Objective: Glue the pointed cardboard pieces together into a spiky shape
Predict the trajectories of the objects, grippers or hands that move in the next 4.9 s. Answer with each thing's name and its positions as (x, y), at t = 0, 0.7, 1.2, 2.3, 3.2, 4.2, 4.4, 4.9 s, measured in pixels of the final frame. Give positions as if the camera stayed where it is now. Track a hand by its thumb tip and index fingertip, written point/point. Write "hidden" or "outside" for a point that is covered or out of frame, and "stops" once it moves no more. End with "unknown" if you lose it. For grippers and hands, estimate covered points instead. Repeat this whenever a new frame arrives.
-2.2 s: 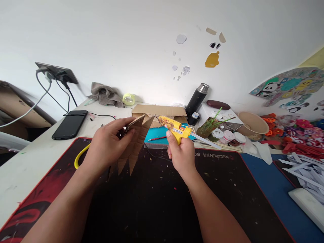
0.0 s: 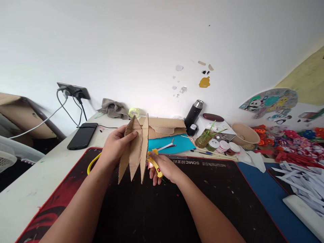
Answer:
pointed brown cardboard piece: (135, 148) (140, 150) (145, 157) (149, 165) (148, 167) (149, 167) stops
yellow hot glue gun: (153, 162) (160, 162) stops
left hand: (140, 132)/(139, 127) (143, 136)/(143, 128) (150, 142)/(150, 135) (152, 144)/(151, 150) (151, 146)/(152, 149) (151, 147)/(151, 149) (151, 147)/(152, 148) (152, 148)/(150, 154)
right hand: (150, 150)/(146, 167) (162, 150)/(165, 159) (161, 135)/(160, 139) (160, 142)/(160, 147) (158, 144)/(159, 149) stops

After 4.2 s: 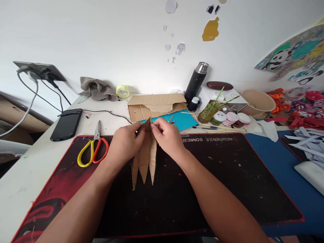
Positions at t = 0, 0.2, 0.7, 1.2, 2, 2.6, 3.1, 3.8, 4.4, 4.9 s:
left hand: (144, 128)/(146, 131) (144, 129)/(147, 130) (145, 130)/(145, 136) (147, 129)/(145, 137) (145, 126)/(147, 134) (145, 125)/(145, 135) stops

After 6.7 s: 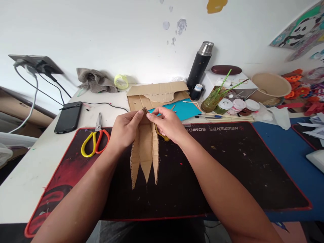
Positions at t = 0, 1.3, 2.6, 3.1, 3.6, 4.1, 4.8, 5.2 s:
pointed brown cardboard piece: (146, 146) (142, 136) (151, 147) (151, 148) (151, 149) (151, 150) (149, 147) (149, 147)
left hand: (144, 111)/(140, 125) (134, 121)/(139, 98) (146, 112)/(153, 116) (146, 112)/(153, 116) (146, 112)/(153, 118) (149, 112)/(154, 118) (146, 108)/(154, 110) (146, 110)/(153, 110)
right hand: (144, 113)/(153, 118) (142, 119)/(144, 121) (150, 115)/(154, 122) (147, 115)/(154, 120) (146, 113)/(151, 117) (147, 114)/(151, 118) (146, 114)/(151, 118) (145, 114)/(148, 117)

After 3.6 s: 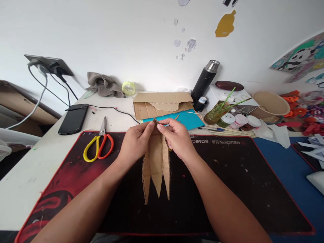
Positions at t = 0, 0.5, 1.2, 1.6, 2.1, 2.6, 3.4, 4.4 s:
pointed brown cardboard piece: (156, 159) (157, 160) (154, 157) (154, 157) (155, 154) (152, 152) (151, 154) (152, 163)
left hand: (154, 122)/(159, 127) (157, 122)/(161, 127) (155, 119)/(161, 119) (154, 120)/(160, 120) (147, 116)/(155, 119) (141, 113)/(149, 116) (147, 117)/(155, 118) (147, 117)/(147, 122)
right hand: (155, 123)/(158, 126) (155, 124)/(157, 127) (154, 124)/(157, 128) (153, 124)/(155, 126) (157, 120)/(155, 125) (152, 127)/(151, 129) (152, 131)/(153, 134) (151, 135)/(157, 141)

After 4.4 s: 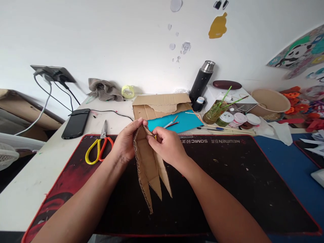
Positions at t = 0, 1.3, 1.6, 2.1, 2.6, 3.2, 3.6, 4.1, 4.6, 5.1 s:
pointed brown cardboard piece: (150, 164) (152, 164) (152, 164) (152, 162) (153, 162) (153, 162) (152, 159) (133, 153) (126, 165) (124, 165)
left hand: (144, 118)/(145, 123) (143, 121)/(143, 126) (143, 123)/(143, 126) (143, 122)/(143, 126) (143, 122)/(146, 124) (143, 123)/(143, 126) (136, 113)/(145, 118) (147, 125)/(147, 124) (155, 138)/(157, 139) (155, 141)/(156, 142)
right hand: (149, 137)/(155, 142) (150, 138)/(156, 143) (150, 138)/(156, 143) (150, 138)/(156, 143) (152, 137)/(158, 142) (151, 138)/(156, 142) (153, 134)/(157, 139) (152, 129)/(154, 134) (158, 124)/(156, 128) (157, 125)/(160, 130)

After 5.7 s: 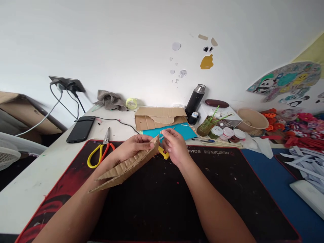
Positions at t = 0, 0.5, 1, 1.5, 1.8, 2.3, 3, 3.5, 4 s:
pointed brown cardboard piece: (128, 166) (126, 166) (127, 167) (129, 167) (130, 168) (131, 170) (145, 158) (150, 155) (151, 157)
left hand: (155, 145)/(157, 144) (156, 145)/(155, 143) (156, 145)/(155, 144) (156, 145)/(157, 145) (157, 146)/(157, 147) (156, 146)/(159, 144) (149, 135)/(151, 136) (148, 133)/(147, 138) (150, 135)/(151, 136)
right hand: (162, 130)/(162, 135) (166, 127)/(170, 138) (164, 128)/(164, 130) (160, 131)/(158, 134) (158, 134)/(160, 137) (160, 132)/(161, 137) (158, 131)/(155, 135) (155, 134)/(154, 137) (156, 139)/(157, 141)

